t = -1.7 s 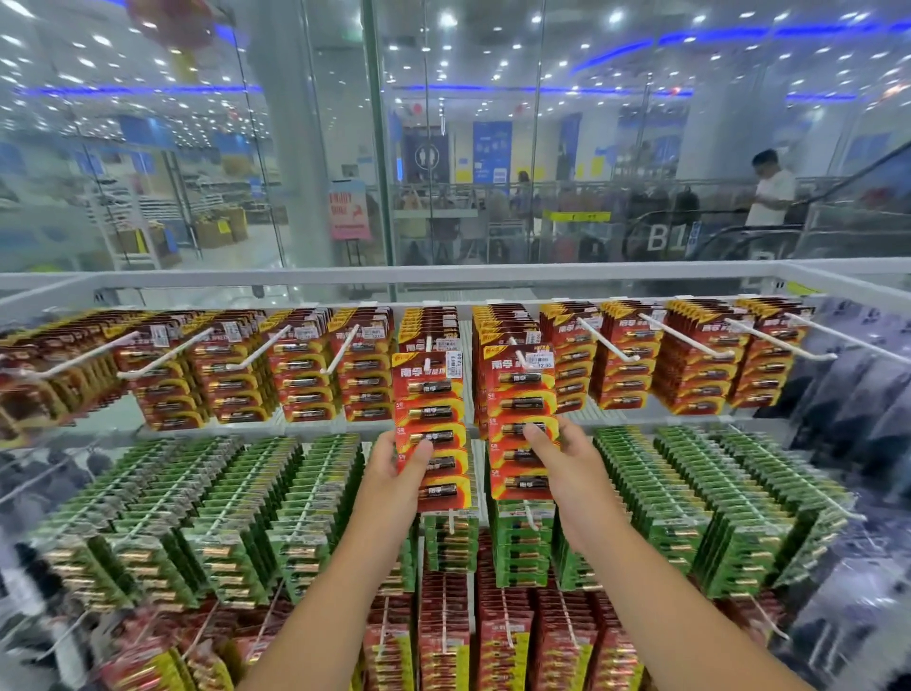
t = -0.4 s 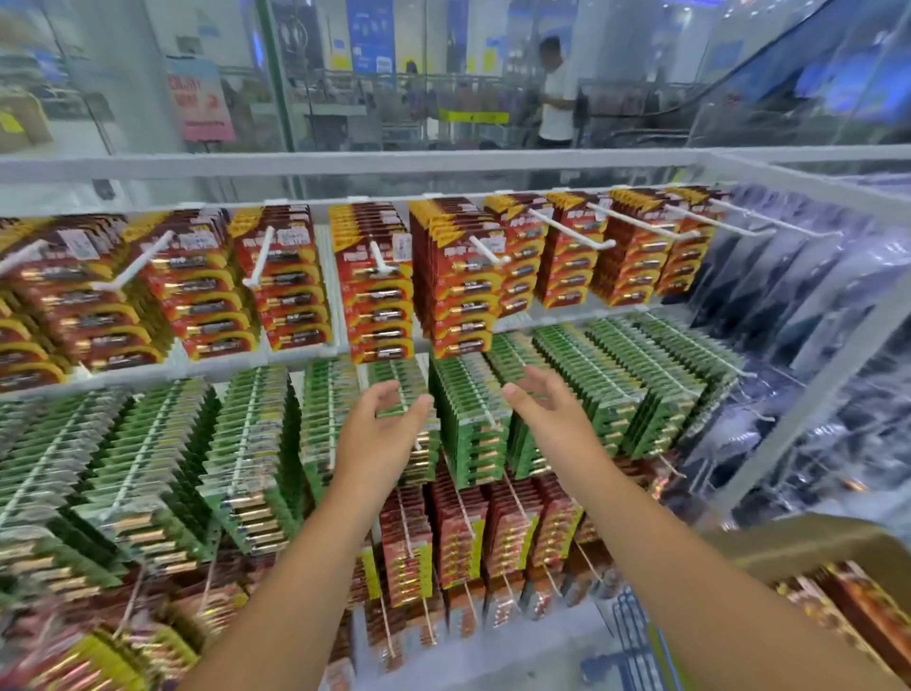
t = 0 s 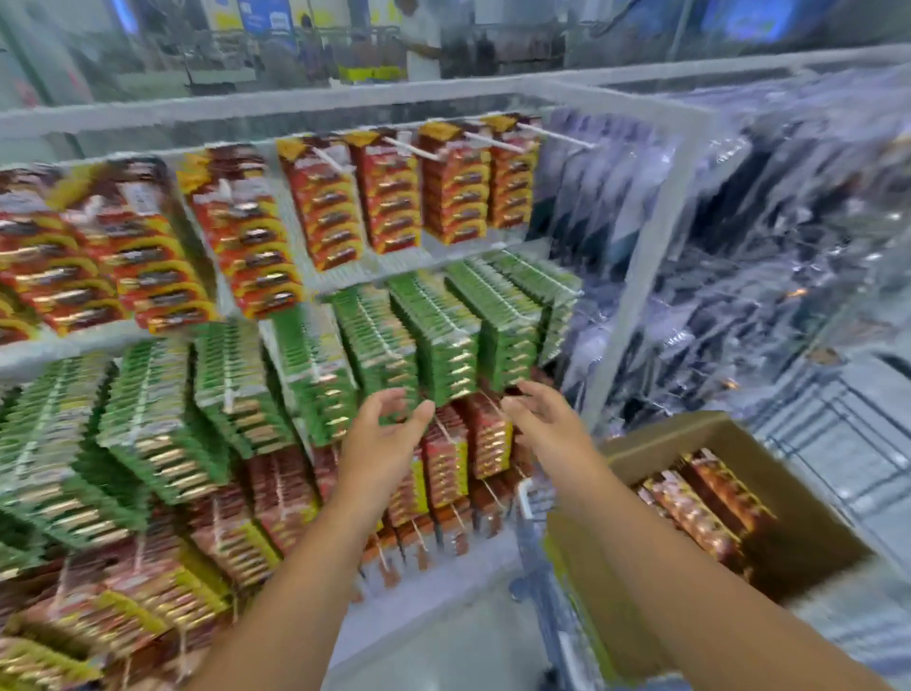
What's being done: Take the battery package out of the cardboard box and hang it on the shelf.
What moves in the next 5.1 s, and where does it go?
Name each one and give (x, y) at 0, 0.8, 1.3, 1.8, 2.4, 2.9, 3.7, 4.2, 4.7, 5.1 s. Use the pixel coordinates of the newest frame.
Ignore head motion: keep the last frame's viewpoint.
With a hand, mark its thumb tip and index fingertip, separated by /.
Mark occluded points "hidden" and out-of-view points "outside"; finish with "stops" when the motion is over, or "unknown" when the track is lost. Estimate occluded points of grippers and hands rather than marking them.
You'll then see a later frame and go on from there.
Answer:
red and yellow battery pack: hidden (625, 543) (625, 543) (625, 543) (619, 543) (623, 543) (628, 552) (650, 526) (627, 466) (528, 510)
red and yellow battery pack: hidden hidden hidden hidden hidden (652, 523) (657, 530) (685, 510) (698, 447) (624, 435)
left hand: (438, 402)/(418, 394) (676, 483)/(644, 479) (673, 515)/(640, 515) (653, 548)/(616, 542) (644, 562)/(595, 548) (654, 559)/(603, 552) (656, 564)/(607, 551) (684, 546)/(630, 528) (664, 495)/(603, 463) (585, 530)/(500, 521)
right hand: (515, 402)/(522, 391) (732, 497)/(730, 497) (714, 532)/(706, 529) (680, 537)/(682, 523) (661, 552)/(675, 529) (654, 539)/(669, 525) (666, 545)/(671, 529) (687, 511)/(688, 508) (701, 458)/(692, 434) (632, 451)/(610, 412)

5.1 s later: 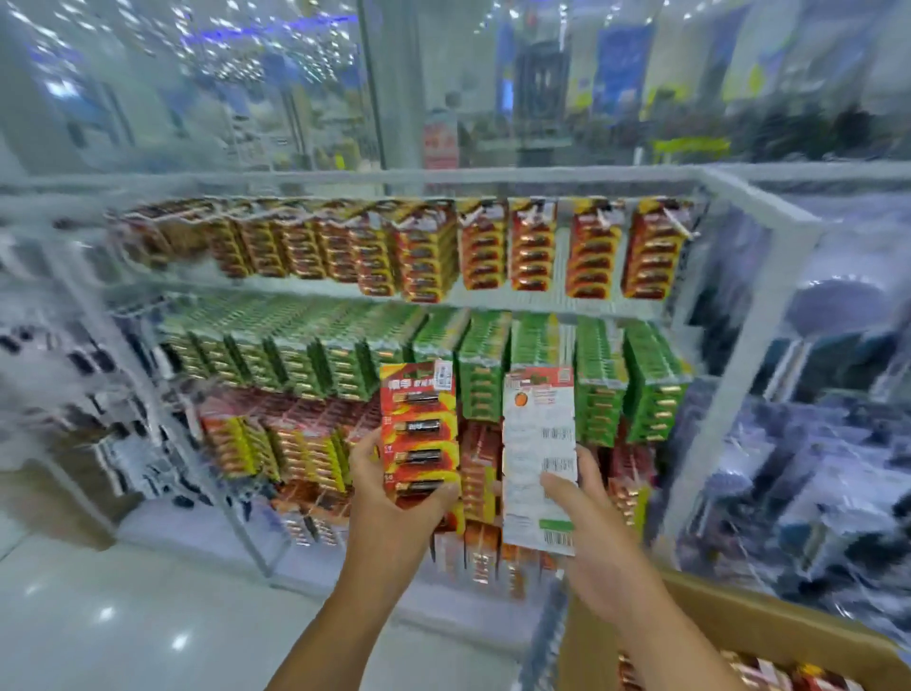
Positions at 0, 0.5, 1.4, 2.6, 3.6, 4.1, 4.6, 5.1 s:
red and yellow battery pack: (420, 442) (273, 338) (320, 268) (333, 266) (368, 257) stops
red and yellow battery pack: (539, 459) (378, 363) (387, 263) (396, 269) (422, 262) stops
left hand: (454, 484)/(394, 429) (292, 364)/(248, 323) (339, 298)/(306, 259) (352, 296)/(319, 260) (384, 281)/(351, 258) (366, 317)/(350, 302) (455, 465)/(451, 434) outside/(711, 645)
right hand: (538, 472)/(540, 438) (393, 347)/(380, 341) (368, 282)/(377, 274) (369, 280)/(418, 256) (399, 266)/(448, 253) (402, 309)/(444, 300) (523, 532)/(559, 531) outside

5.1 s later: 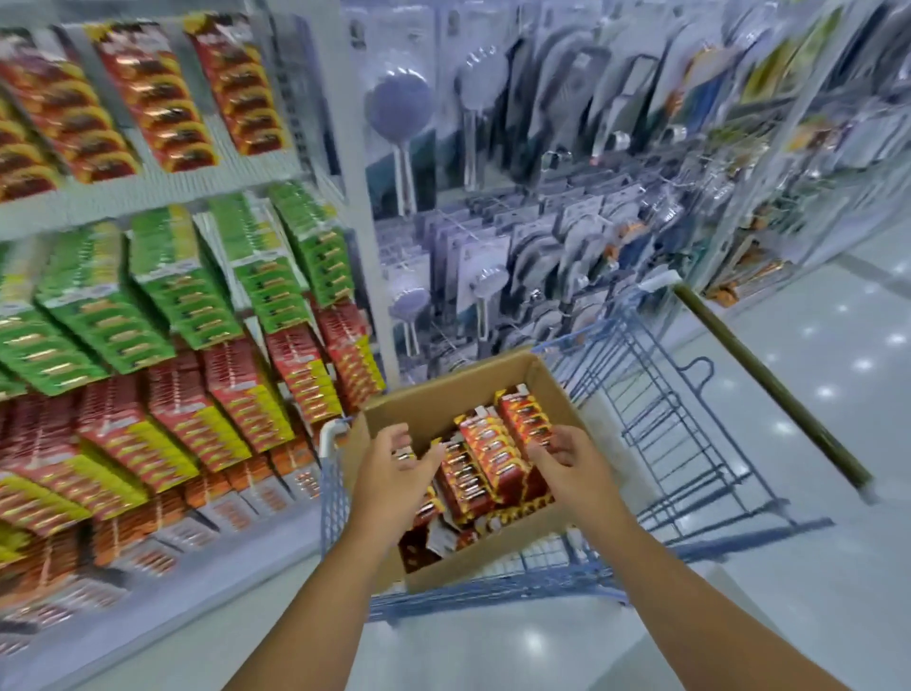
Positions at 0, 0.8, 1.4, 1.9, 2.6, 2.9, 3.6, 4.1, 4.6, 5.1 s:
red and yellow battery pack: (491, 445) (491, 445) (484, 440) (481, 432) (392, 356) (300, 250) (157, 136) (163, 127) (164, 114) (159, 103)
red and yellow battery pack: (527, 422) (527, 422) (519, 418) (520, 408) (453, 323) (367, 204) (270, 133) (264, 127) (251, 98) (242, 92)
left hand: (444, 439)/(413, 422) (490, 431)/(467, 436) (488, 440)/(476, 444) (483, 432)/(478, 425) (390, 350)/(378, 338) (263, 221)/(278, 227) (116, 108)/(137, 115) (121, 86)/(139, 111) (132, 99)/(139, 115) (209, 193)/(194, 199)
right hand: (528, 437)/(548, 425) (521, 421)/(536, 420) (512, 432)/(539, 422) (508, 418)/(543, 403) (456, 307)/(461, 310) (382, 173)/(378, 188) (265, 88)/(261, 112) (258, 85)/(256, 103) (241, 66)/(246, 74) (250, 174)/(280, 166)

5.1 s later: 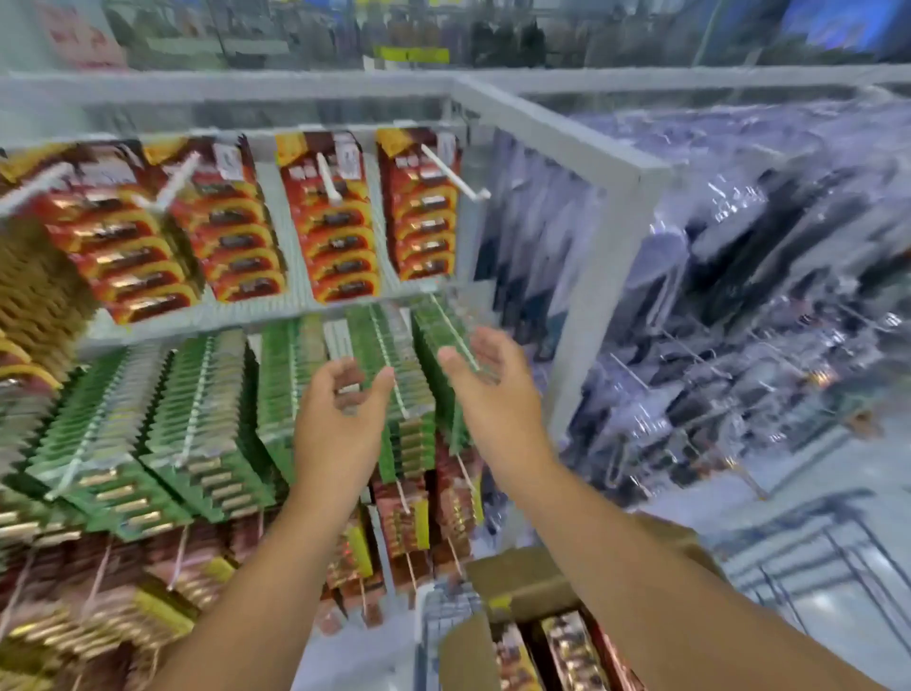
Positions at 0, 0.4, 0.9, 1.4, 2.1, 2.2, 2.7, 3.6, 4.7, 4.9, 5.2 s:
red and yellow battery pack: hidden hidden (644, 652) (626, 652) (592, 640) (551, 616) (382, 462) (349, 293) (330, 211) stops
red and yellow battery pack: hidden hidden (670, 641) (669, 638) (682, 612) (657, 579) (538, 402) (468, 281) (424, 197) stops
left hand: (382, 360)/(354, 352) (534, 520)/(509, 503) (634, 626)/(605, 625) (618, 649)/(602, 653) (556, 620)/(553, 613) (520, 604)/(520, 594) (318, 437)/(321, 423) (306, 273)/(301, 260) (317, 291)/(298, 290) (361, 349)/(334, 341) (495, 479)/(474, 468)
right hand: (443, 346)/(470, 324) (628, 578)/(634, 553) (682, 643)/(696, 637) (661, 644)/(674, 641) (680, 595)/(667, 587) (662, 570)/(648, 563) (551, 388)/(536, 380) (480, 254)/(468, 259) (431, 263)/(450, 267) (454, 344)/(465, 333) (591, 517)/(593, 500)

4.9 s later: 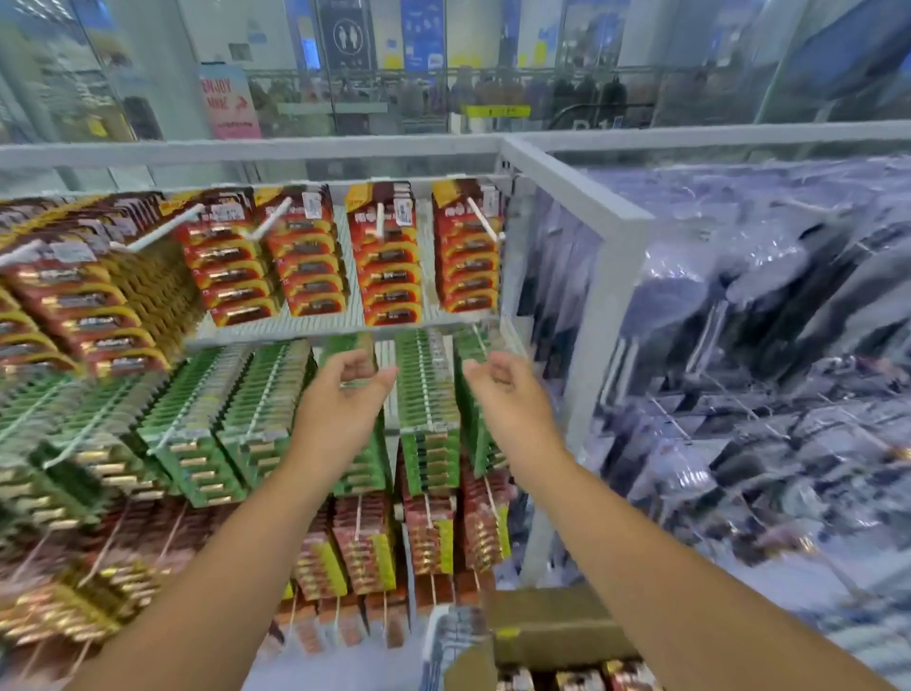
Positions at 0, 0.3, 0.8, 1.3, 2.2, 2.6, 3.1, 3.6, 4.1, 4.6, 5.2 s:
red and yellow battery pack: hidden outside outside outside (631, 688) (553, 599) (419, 393) (393, 333) (381, 288) (380, 263) (385, 244)
red and yellow battery pack: hidden hidden outside outside outside (633, 586) (524, 376) (503, 324) (481, 289) (467, 261) (467, 240)
left hand: (392, 361)/(373, 353) (497, 493)/(481, 481) (647, 679)/(620, 668) outside (612, 660)/(607, 645) (528, 549)/(506, 525) (398, 357)/(393, 331) (377, 290)/(354, 274) (372, 279)/(378, 276) (370, 263)/(367, 266) (378, 331)/(357, 332)
right hand: (471, 365)/(486, 358) (592, 549)/(597, 533) outside outside outside/(700, 663) (635, 571)/(621, 547) (539, 350)/(524, 341) (519, 291)/(508, 287) (495, 269)/(486, 277) (482, 251)/(481, 254) (467, 329)/(482, 332)

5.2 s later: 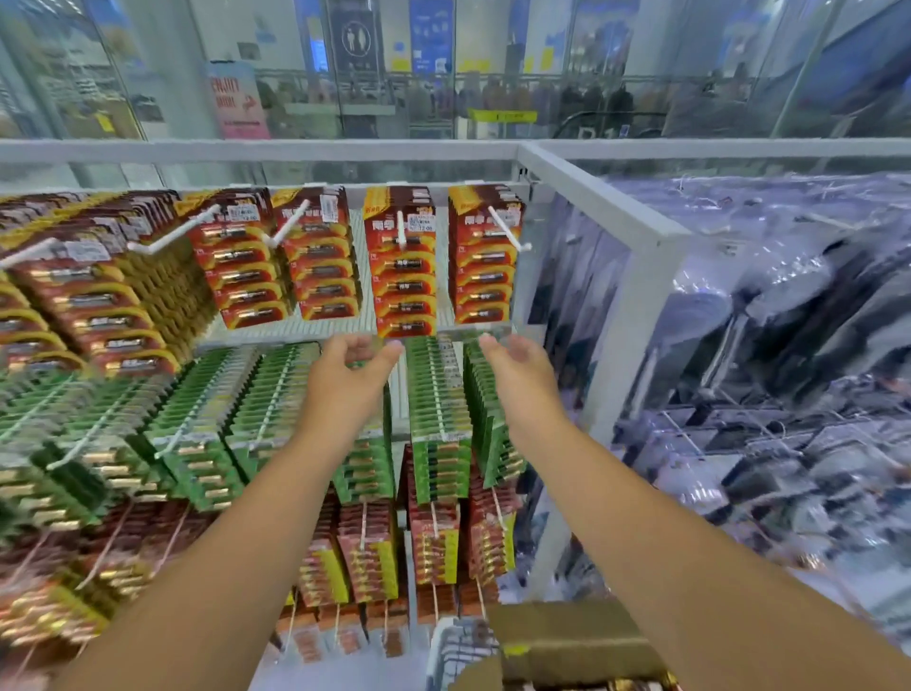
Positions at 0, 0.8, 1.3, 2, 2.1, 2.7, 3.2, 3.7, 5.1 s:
red and yellow battery pack: hidden outside outside outside outside outside (474, 552) (387, 328) (400, 274)
red and yellow battery pack: hidden outside outside outside outside (718, 687) (580, 528) (509, 339) (491, 271)
left hand: (396, 338)/(373, 339) (663, 688)/(635, 670) outside outside outside outside/(603, 687) (456, 530)/(441, 509) (394, 295)/(362, 273) (396, 266)/(389, 271)
right hand: (485, 339)/(498, 341) outside outside outside outside outside/(717, 663) (553, 519)/(585, 491) (493, 328)/(534, 307) (498, 253)/(509, 241)

